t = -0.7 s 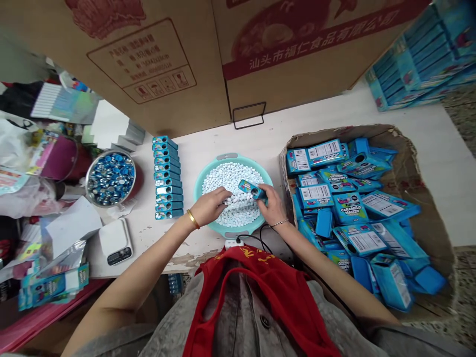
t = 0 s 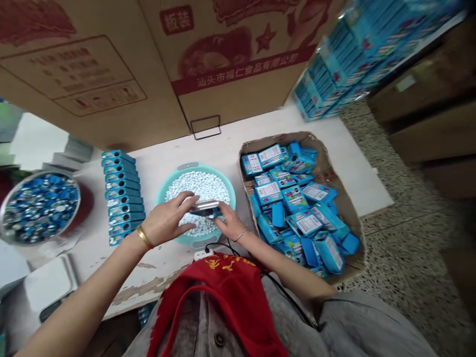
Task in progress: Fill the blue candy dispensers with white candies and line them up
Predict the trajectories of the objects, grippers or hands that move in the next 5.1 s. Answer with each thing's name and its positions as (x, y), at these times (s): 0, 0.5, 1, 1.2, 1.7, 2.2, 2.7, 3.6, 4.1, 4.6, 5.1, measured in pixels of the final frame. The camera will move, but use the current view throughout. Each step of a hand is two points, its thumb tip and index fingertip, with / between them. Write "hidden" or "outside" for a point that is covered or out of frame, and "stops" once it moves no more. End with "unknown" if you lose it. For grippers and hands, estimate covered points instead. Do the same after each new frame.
narrow metal scoop: (204, 205) (137, 247) (119, 252) (118, 250) (193, 198) (202, 215) (189, 213) (196, 205) (198, 214) (196, 205) (198, 201)
blue candy dispenser: (207, 212) (151, 249) (131, 254) (128, 255) stops
blue candy dispenser: (283, 178) (283, 178) (280, 184) (286, 172) (219, 260) (218, 233) (212, 209) (218, 199) (219, 194) (207, 207) (219, 194)
left hand: (193, 221)/(198, 206) (136, 262)/(136, 252) (120, 265)/(112, 254) (125, 260)/(118, 252) (188, 206)/(192, 204) (202, 221)/(207, 212) (181, 220)/(186, 212) (193, 208)/(199, 205) (193, 222)/(196, 214) (190, 214)/(195, 213) (194, 208)/(200, 205)
right hand: (213, 219)/(209, 206) (278, 180)/(294, 180) (271, 188)/(286, 182) (273, 183)/(286, 166) (223, 261)/(214, 232) (219, 242)/(225, 227) (220, 214)/(214, 207) (219, 206)/(221, 195) (222, 203)/(222, 192) (215, 214)/(206, 203) (222, 202)/(223, 191)

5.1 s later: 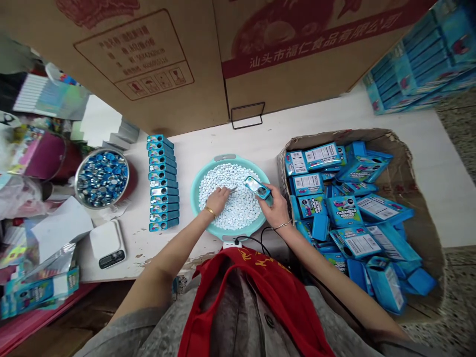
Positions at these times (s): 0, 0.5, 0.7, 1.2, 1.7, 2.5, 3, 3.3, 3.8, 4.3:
narrow metal scoop: (230, 190) (235, 207) (231, 203) (235, 194) (226, 199) (230, 199) (237, 199) (230, 203) (213, 219) (207, 208)
blue candy dispenser: (257, 188) (258, 187) (248, 191) (244, 197) (255, 188) (246, 192) (243, 201) (233, 213) (216, 232) (210, 219)
left hand: (225, 197)/(231, 194) (229, 214)/(234, 206) (221, 210)/(228, 202) (227, 203)/(234, 196) (220, 205)/(228, 201) (220, 207)/(228, 200) (229, 208)/(236, 200) (227, 221)/(228, 202) (217, 238)/(209, 233) (214, 224)/(204, 224)
right hand: (259, 197)/(262, 186) (259, 197)/(261, 186) (255, 201)/(251, 189) (250, 205)/(246, 193) (255, 196)/(258, 187) (252, 201)/(249, 189) (245, 208)/(243, 197) (236, 219)/(235, 209) (223, 237)/(220, 224) (235, 215)/(237, 210)

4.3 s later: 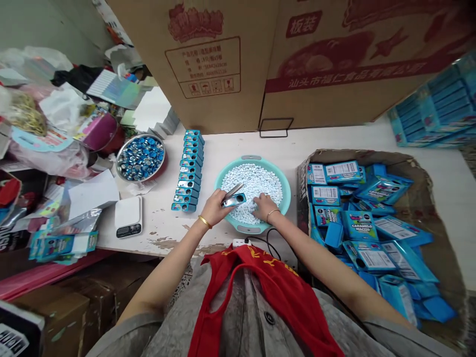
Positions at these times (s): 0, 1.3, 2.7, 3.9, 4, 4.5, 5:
narrow metal scoop: (232, 191) (182, 217) (228, 193) (240, 210) (238, 210) (249, 208) (259, 195)
blue candy dispenser: (234, 200) (193, 223) (185, 212) stops
blue candy dispenser: (361, 226) (361, 226) (361, 226) (361, 226) (361, 226) (414, 193) (311, 213)
teal basin of white candies: (253, 193) (253, 193) (262, 183) (259, 192) (258, 193) (267, 196) (267, 196)
cardboard tray of blue dispensers: (379, 235) (379, 235) (379, 235) (416, 224) (421, 229) (426, 234) (426, 234)
left hand: (235, 206)/(227, 204) (192, 229)/(186, 224) (246, 201)/(233, 198) (253, 219)/(243, 222) (254, 219)/(244, 221) (250, 214)/(247, 209) (259, 203)/(264, 196)
right hand: (252, 208)/(255, 204) (238, 237)/(238, 214) (269, 227)/(263, 198) (374, 230)/(375, 222) (405, 218)/(416, 209) (403, 200)/(442, 188) (330, 196)/(316, 201)

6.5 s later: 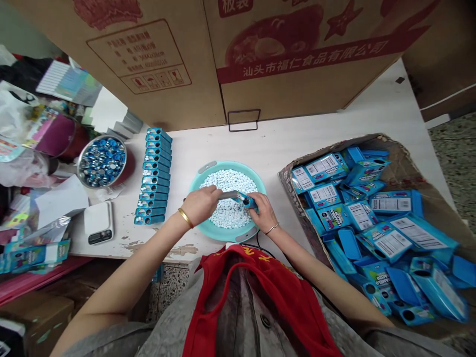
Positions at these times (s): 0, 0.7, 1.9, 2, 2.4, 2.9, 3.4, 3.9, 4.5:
narrow metal scoop: (227, 195) (232, 205) (228, 197) (235, 201) (228, 206) (229, 198) (234, 198) (228, 204) (227, 204)
blue candy dispenser: (246, 200) (256, 189) (250, 191) (252, 190) (248, 192) (238, 199) (249, 189) (246, 193) (239, 207)
left hand: (215, 199)/(218, 197) (228, 209)/(232, 203) (225, 203)/(232, 199) (230, 209)/(238, 204) (223, 212)/(226, 205) (222, 203)/(225, 201) (228, 206)/(234, 201) (220, 211)/(225, 204) (225, 213)/(227, 208)
right hand: (252, 208)/(245, 196) (257, 198)/(261, 188) (254, 199)/(252, 188) (254, 197)/(253, 187) (254, 200)/(250, 189) (247, 207)/(239, 196) (254, 198)/(252, 187) (253, 202)/(248, 190) (243, 214)/(237, 203)

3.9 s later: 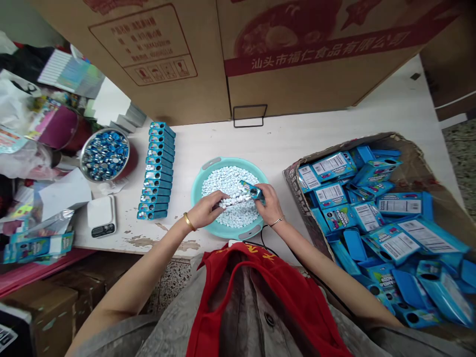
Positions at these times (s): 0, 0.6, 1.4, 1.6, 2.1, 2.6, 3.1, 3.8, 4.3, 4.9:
narrow metal scoop: (233, 201) (233, 202) (155, 223) (152, 219) (222, 192) (235, 199) (234, 198) (241, 198) (227, 202) (231, 200)
blue candy dispenser: (251, 190) (242, 204) (152, 228) (154, 223) (158, 220) stops
blue candy dispenser: (376, 171) (376, 171) (376, 171) (376, 171) (379, 157) (288, 209) (276, 199) (252, 200) (267, 190) (260, 192)
left hand: (225, 208)/(230, 201) (231, 210)/(232, 206) (147, 231)/(150, 226) (150, 226)/(148, 211) (217, 200)/(218, 197) (231, 207)/(240, 201) (226, 205)/(232, 198) (236, 206)/(243, 202) (224, 208)/(229, 206) (222, 206)/(227, 199)
right hand: (258, 199)/(253, 188) (247, 211)/(241, 200) (275, 203)/(274, 198) (331, 184)/(333, 180) (355, 160)/(398, 154) (295, 202)/(295, 189) (273, 205)/(279, 193) (257, 208)/(250, 195) (266, 198)/(270, 187) (263, 199)/(264, 189)

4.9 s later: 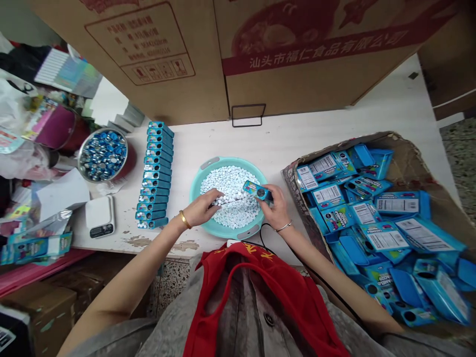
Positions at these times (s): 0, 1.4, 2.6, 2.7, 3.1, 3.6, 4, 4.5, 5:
narrow metal scoop: (228, 200) (239, 202) (230, 192) (235, 196) (236, 202) (241, 200) (246, 190) (205, 149) (180, 123)
blue candy dispenser: (257, 191) (265, 187) (264, 185) (265, 184) (264, 189) (248, 203) (256, 199) (214, 147) (180, 128)
left hand: (220, 207)/(225, 199) (232, 208)/(236, 201) (226, 197)/(233, 194) (232, 203)/(239, 198) (229, 209)/(232, 202) (231, 206)/(237, 201) (237, 203)/(241, 189) (204, 157)/(203, 149) (174, 128)/(176, 124)
right hand: (260, 199)/(261, 189) (265, 195)/(271, 185) (266, 194)/(270, 183) (266, 192)/(271, 182) (264, 197)/(269, 187) (249, 208)/(244, 197) (246, 204)/(246, 192) (329, 212)/(334, 205) (318, 214)/(316, 207)

